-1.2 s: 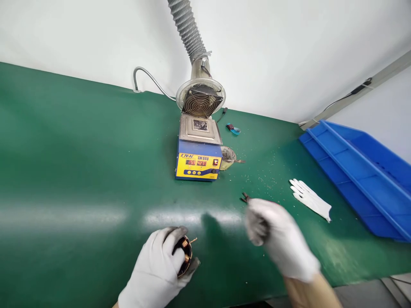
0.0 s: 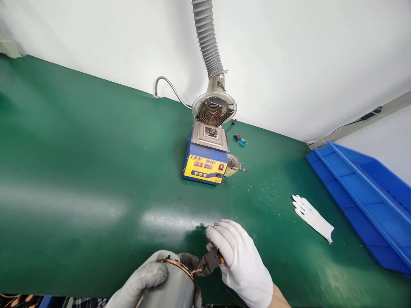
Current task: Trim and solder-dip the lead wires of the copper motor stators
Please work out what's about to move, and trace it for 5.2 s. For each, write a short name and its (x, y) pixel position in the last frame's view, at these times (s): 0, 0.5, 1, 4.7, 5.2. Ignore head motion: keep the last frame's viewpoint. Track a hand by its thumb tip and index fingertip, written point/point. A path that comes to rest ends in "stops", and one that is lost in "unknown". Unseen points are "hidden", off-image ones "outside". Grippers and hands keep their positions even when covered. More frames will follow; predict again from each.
red-handled cutting pliers: (218, 258) (219, 261) (220, 262) (295, 234) (295, 234)
left hand: (160, 267)/(178, 264) (159, 255)/(175, 265) (164, 261)/(183, 273) unknown
right hand: (220, 248)/(206, 232) (223, 250)/(206, 233) (224, 243)/(208, 232) (247, 203)/(252, 191) (221, 194)/(218, 184)

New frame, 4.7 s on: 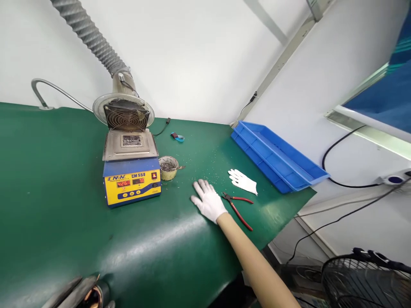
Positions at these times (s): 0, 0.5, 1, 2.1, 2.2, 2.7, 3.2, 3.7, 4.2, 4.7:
metal motor stator with copper coils: hidden hidden hidden (117, 279) (117, 281) (131, 269) (101, 296) (103, 294) (105, 292) (89, 301)
right hand: (192, 199)/(194, 184) (163, 204)/(159, 194) (171, 213)/(159, 206) (120, 264)/(102, 259) (123, 265)/(99, 266) (139, 239)/(105, 270) outside/(99, 253) outside/(112, 261) outside/(130, 240) unknown

